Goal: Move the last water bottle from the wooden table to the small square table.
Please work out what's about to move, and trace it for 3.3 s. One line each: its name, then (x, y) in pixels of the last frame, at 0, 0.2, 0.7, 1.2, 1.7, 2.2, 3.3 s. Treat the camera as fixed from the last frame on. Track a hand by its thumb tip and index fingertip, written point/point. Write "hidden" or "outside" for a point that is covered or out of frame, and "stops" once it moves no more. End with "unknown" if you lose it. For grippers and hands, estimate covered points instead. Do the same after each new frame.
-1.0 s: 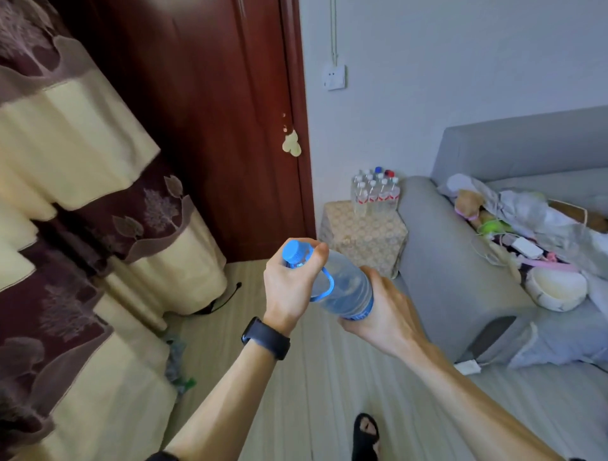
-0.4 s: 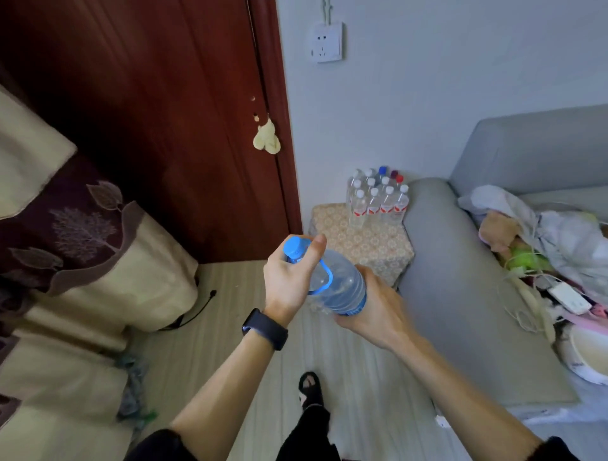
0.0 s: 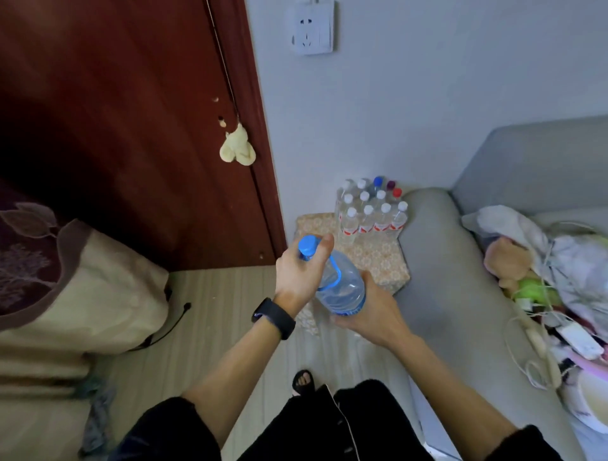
large clear water bottle with blue cap and handle: (334, 278) (349, 238) (360, 188) (325, 182) (326, 183) (322, 191) (322, 189)
left hand: (330, 237)/(330, 252) (348, 199)/(347, 211) (354, 162)/(355, 169) (326, 174)/(323, 177) (329, 174)/(323, 176) (333, 199)/(307, 191) (323, 210)/(308, 192)
right hand: (332, 318)/(350, 284) (342, 275)/(357, 248) (351, 216)/(350, 204) (348, 199)/(350, 189) (345, 205)/(347, 193) (345, 204)/(346, 194) (348, 198)/(350, 187)

